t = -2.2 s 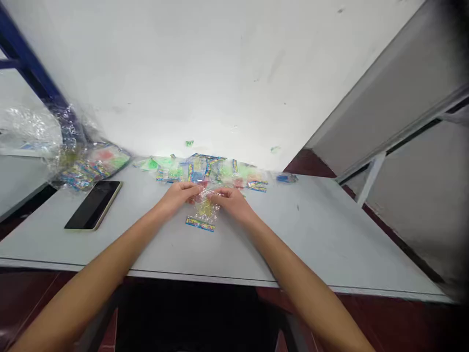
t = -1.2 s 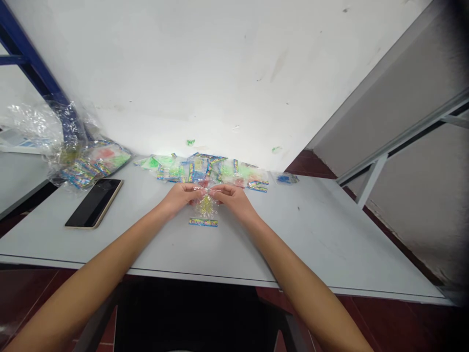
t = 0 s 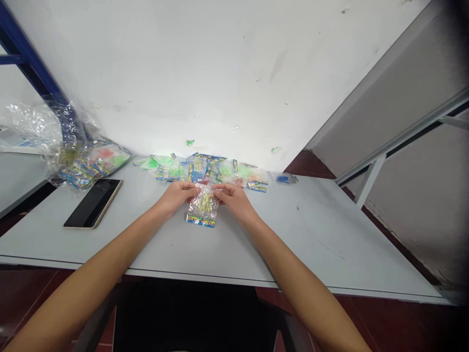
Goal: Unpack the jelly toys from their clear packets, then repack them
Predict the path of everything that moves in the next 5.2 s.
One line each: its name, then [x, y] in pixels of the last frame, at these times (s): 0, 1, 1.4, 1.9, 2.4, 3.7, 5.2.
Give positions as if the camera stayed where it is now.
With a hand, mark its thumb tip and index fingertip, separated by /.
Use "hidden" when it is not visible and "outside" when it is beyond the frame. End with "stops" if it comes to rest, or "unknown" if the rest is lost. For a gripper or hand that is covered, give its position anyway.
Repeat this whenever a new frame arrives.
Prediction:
clear packet with blue header (yellow toy): [203, 207] [231, 174] [235, 172] stops
clear packet with blue header (green toy): hidden hidden hidden hidden [215, 175] [209, 180] [199, 208]
green jelly toy: hidden hidden hidden hidden hidden [211, 179] [199, 207]
yellow jelly toy: [205, 202] [234, 172] stops
left hand: [206, 189]/[200, 195] [189, 184]/[189, 181] [186, 186]/[187, 182] [187, 192]/[194, 188] [191, 187]/[195, 177] [200, 177]/[199, 186] [215, 205]/[213, 208]
right hand: [214, 191]/[210, 189] [233, 184]/[238, 171] [224, 191]/[220, 185] [219, 195]/[215, 196] [217, 196]/[214, 198] [224, 180]/[225, 180] [218, 189]/[213, 182]

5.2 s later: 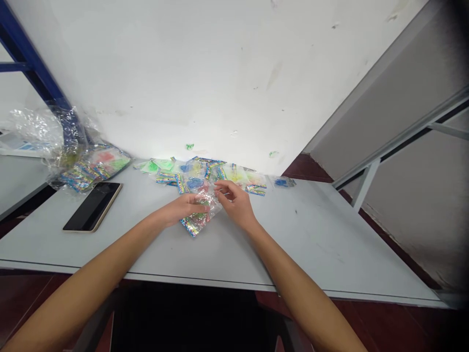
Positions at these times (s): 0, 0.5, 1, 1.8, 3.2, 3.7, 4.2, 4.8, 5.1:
clear packet with blue header (green toy): [199, 210] [198, 198] [197, 200] [193, 208] [196, 209] [182, 226] [176, 230] stops
small clear inner bag: hidden hidden hidden hidden [223, 200] [219, 199] [213, 199] [206, 199] [206, 201]
green jelly toy: [199, 209] [197, 198] [197, 199] [197, 206] [223, 200] [221, 200] [215, 201] [209, 200] [207, 202]
left hand: [214, 207]/[213, 210] [202, 186]/[202, 192] [202, 185]/[200, 192] [204, 192]/[207, 194] [197, 199]/[203, 187] [188, 222]/[196, 200] [210, 192]/[210, 188] [211, 193]/[213, 193] [211, 191]/[212, 194]
right hand: [218, 191]/[213, 185] [224, 193]/[218, 191] [220, 195]/[215, 195] [207, 202]/[211, 210] [223, 188]/[227, 193] [220, 189]/[223, 194] [217, 191]/[219, 197] [212, 192]/[214, 188] [211, 194]/[212, 190]

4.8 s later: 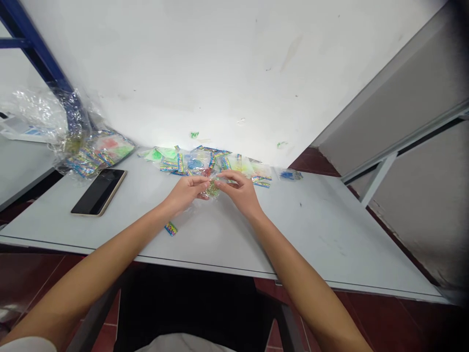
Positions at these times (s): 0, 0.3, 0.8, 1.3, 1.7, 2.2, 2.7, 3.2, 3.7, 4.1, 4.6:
clear packet with blue header (green toy): [178, 221] [178, 221] [178, 221] [178, 221] [178, 221] [178, 221] [178, 221] [195, 224] [179, 213] [166, 198] [166, 198]
small clear inner bag: [210, 189] [210, 191] [208, 191] [206, 189] [202, 185] [206, 183] [222, 212] [218, 212] stops
green jelly toy: [213, 191] [210, 193] [209, 192] [206, 190] [205, 188] [234, 197] [265, 214] [263, 212] [259, 210] stops
left hand: [215, 183]/[217, 183] [216, 181]/[216, 184] [211, 181]/[211, 184] [206, 180]/[206, 183] [201, 175]/[199, 179] [204, 176]/[202, 180] [221, 209]/[217, 213] [206, 194]/[204, 197] [182, 206]/[189, 192] [208, 172]/[211, 174] [210, 172]/[211, 180]
right hand: [217, 182]/[218, 178] [215, 184]/[216, 180] [214, 185]/[212, 181] [213, 189]/[210, 187] [212, 192]/[208, 190] [236, 193]/[233, 192] [260, 207]/[254, 205] [258, 205]/[258, 206] [241, 180]/[241, 170] [242, 177]/[238, 169] [250, 164]/[246, 164]

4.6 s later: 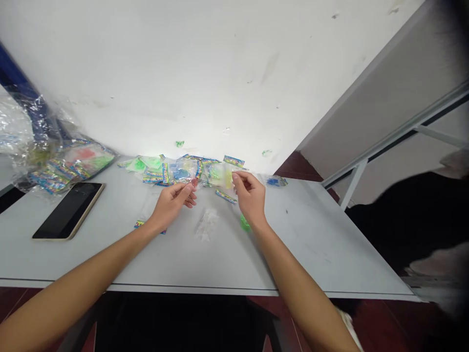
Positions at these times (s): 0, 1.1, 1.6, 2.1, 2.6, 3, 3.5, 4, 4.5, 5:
clear packet with blue header (yellow toy): [230, 174] [213, 198] [179, 209] [181, 211] [186, 204] [183, 202] [184, 206] [140, 215] stops
small clear inner bag: hidden hidden hidden hidden hidden hidden hidden [211, 183] [216, 186] [205, 193]
yellow jelly toy: [228, 178] hidden [185, 199] [185, 209] [188, 203] [187, 199] [190, 204] [211, 185] [216, 185] [205, 192]
left hand: [194, 184]/[197, 192] [188, 180]/[189, 177] [193, 191]/[193, 191] [197, 201]/[198, 200] [198, 191]/[194, 197] [190, 185]/[192, 187] [193, 186]/[195, 188] [153, 200]/[150, 202] [222, 194]/[220, 174] [210, 188]/[215, 186]
right hand: [236, 174]/[232, 174] [217, 186]/[216, 185] [198, 196]/[200, 190] [197, 197]/[197, 196] [210, 189]/[208, 196] [209, 193]/[212, 187] [203, 197]/[200, 199] [225, 182]/[222, 182] [224, 181]/[220, 187] [215, 187]/[214, 189]

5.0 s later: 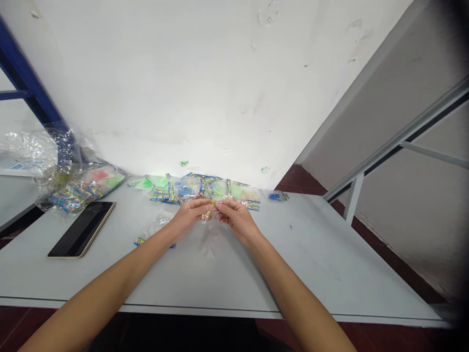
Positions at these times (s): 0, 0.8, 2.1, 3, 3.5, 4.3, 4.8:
yellow jelly toy: [209, 209] [207, 212] [207, 220] [206, 215] [208, 219] [207, 219] [202, 213]
left hand: [213, 206]/[217, 203] [207, 200]/[211, 201] [210, 205]/[211, 209] [208, 202]/[210, 203] [211, 204]/[212, 206] [209, 203]/[211, 207] [199, 197]/[200, 201]
right hand: [217, 204]/[217, 206] [216, 206]/[216, 204] [210, 211]/[209, 208] [213, 211]/[210, 205] [214, 210]/[211, 208] [213, 212]/[212, 212] [210, 215]/[208, 215]

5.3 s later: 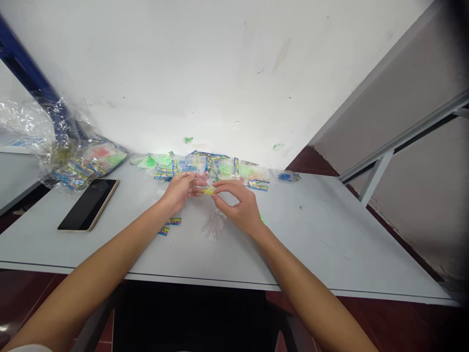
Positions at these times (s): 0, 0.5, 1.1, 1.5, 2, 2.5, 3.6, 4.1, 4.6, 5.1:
small clear inner bag: [201, 186] [213, 195] [218, 230] [218, 234] [210, 219] [203, 229] stops
yellow jelly toy: [208, 192] [237, 188] [294, 231] [282, 225] hidden hidden [276, 219] [276, 219] hidden hidden
clear packet with blue header (green toy): [226, 168] [226, 168] [226, 168] [226, 168] [226, 168] [228, 172] [209, 197] [210, 198] [210, 195] [210, 194]
left hand: [199, 174]/[201, 177] [210, 187]/[210, 184] [222, 226]/[218, 221] [221, 226]/[218, 222] [220, 209]/[215, 196] [214, 188]/[210, 183] [218, 185]/[217, 189] [220, 188]/[216, 194] [216, 179]/[215, 188] [216, 180]/[214, 187]
right hand: [215, 196]/[212, 197] [241, 183]/[237, 183] [285, 222]/[279, 219] [275, 215]/[273, 215] [234, 172]/[239, 169] [241, 171]/[241, 167] [220, 186]/[218, 181] [231, 178]/[227, 181] [231, 181]/[225, 182] [229, 181]/[228, 182]

